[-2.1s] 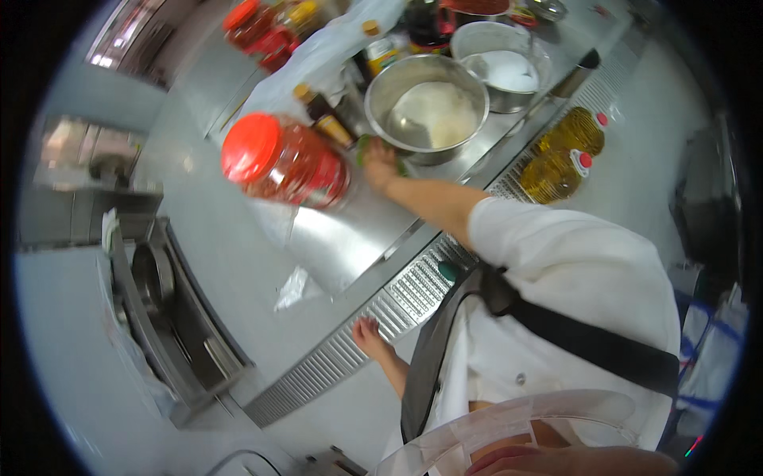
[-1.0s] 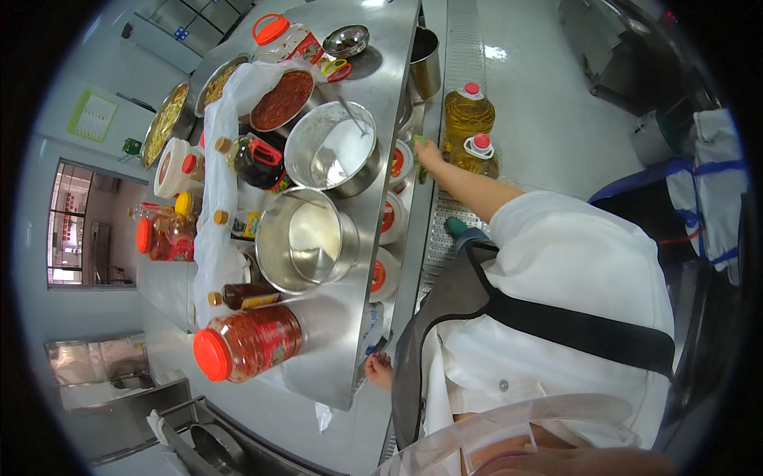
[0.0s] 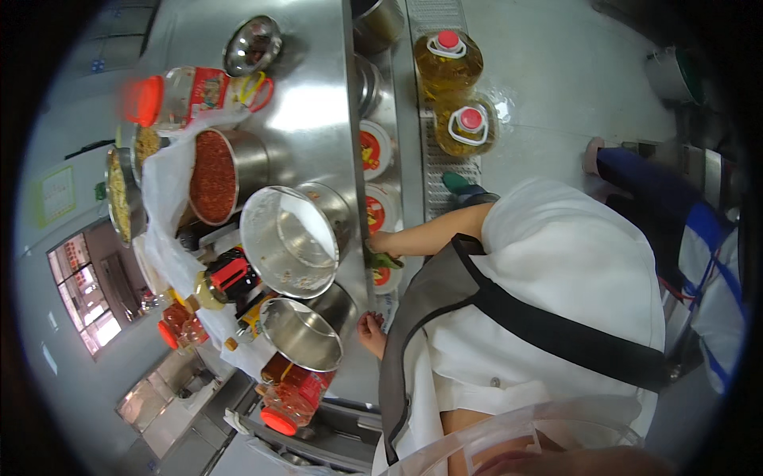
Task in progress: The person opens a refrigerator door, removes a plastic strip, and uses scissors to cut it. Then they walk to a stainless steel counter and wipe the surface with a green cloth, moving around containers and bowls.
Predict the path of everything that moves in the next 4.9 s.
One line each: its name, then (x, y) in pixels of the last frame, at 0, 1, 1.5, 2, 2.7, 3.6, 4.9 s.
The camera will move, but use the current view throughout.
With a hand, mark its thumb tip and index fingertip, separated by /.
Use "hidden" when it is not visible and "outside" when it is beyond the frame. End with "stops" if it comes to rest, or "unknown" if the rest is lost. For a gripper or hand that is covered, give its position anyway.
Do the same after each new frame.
green cloth: (380, 257) (323, 66) (304, 12) (299, 4) stops
small steel bowl of dark spices: (253, 46) (253, 46) (253, 46) (286, 55) (333, 119) stops
translucent plastic sheet: (167, 226) (167, 226) (167, 226) (167, 226) (182, 246) (226, 236) (274, 248)
left hand: (368, 317)/(368, 314) (369, 300)/(367, 295) (363, 291)/(362, 287) (320, 311)/(321, 307) (219, 312)/(203, 312) (279, 350)/(267, 349) (366, 336)/(355, 334)
right hand: (370, 244)/(375, 249) (340, 70)/(331, 65) (285, 4)/outside (298, 38)/(310, 41) (214, 123)/(207, 112) (260, 71)/(252, 71) (375, 62)/(357, 61)

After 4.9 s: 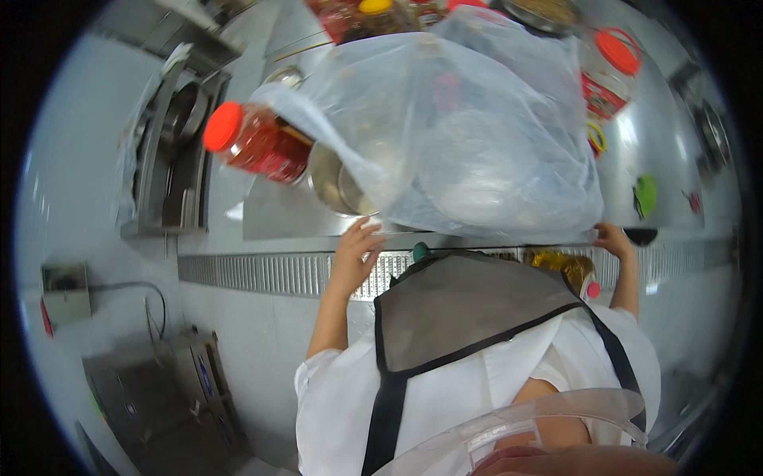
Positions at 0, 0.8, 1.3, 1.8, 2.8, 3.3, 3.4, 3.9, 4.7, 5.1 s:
translucent plastic sheet: (447, 137) (411, 104) (276, 104) (331, 125) (356, 160) (298, 118) (302, 114) (367, 103) (376, 115) (353, 118)
left hand: (376, 248)/(380, 239) (236, 122)/(241, 120) (182, 147)/(182, 145) (194, 152)/(181, 134) (262, 180)/(274, 170) (211, 91)/(218, 90) (215, 81)/(221, 81) (261, 80)/(264, 82) (253, 100)/(258, 99) (220, 106)/(227, 107)
right hand: (595, 245)/(595, 228) (317, 110)/(331, 101) (243, 116)/(243, 98) (314, 235)/(307, 221) (309, 102)/(319, 99) (260, 23)/(266, 23) (264, 15)/(269, 13) (311, 33)/(314, 32) (294, 2)/(303, 3) (401, 52)/(442, 66)

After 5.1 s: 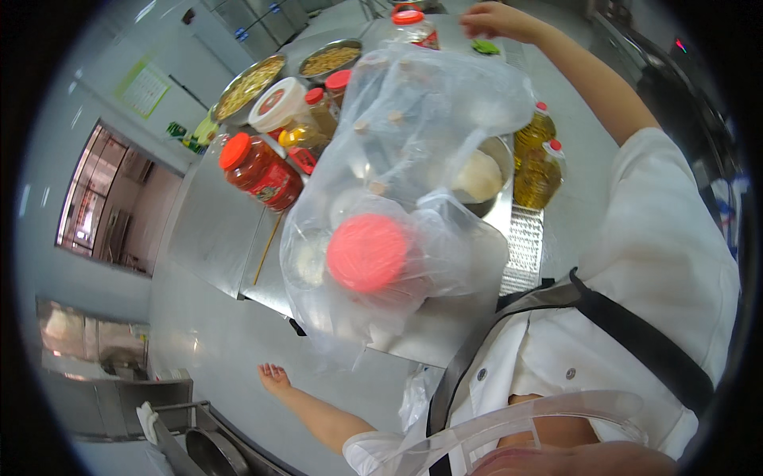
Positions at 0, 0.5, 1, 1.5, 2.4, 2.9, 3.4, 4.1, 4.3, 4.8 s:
translucent plastic sheet: (399, 184) (399, 184) (411, 156) (418, 171) (417, 171) (422, 160) (418, 152) stops
left hand: (256, 366)/(261, 364) (249, 379)/(243, 375) (484, 218)/(475, 207) (454, 265)/(433, 258) (426, 290)/(422, 287) (455, 297)/(449, 297) (495, 267)/(486, 264) (549, 232)/(540, 235) (543, 255)/(539, 263) (568, 166)/(564, 172)
right hand: (465, 24)/(467, 29) (603, 256)/(604, 261) (555, 158)/(540, 157) (530, 131)/(523, 136) (520, 167)/(518, 170) (519, 97)/(520, 107) (559, 184)/(563, 191) (641, 250)/(642, 254) (653, 233)/(654, 238) (659, 161)/(660, 167)

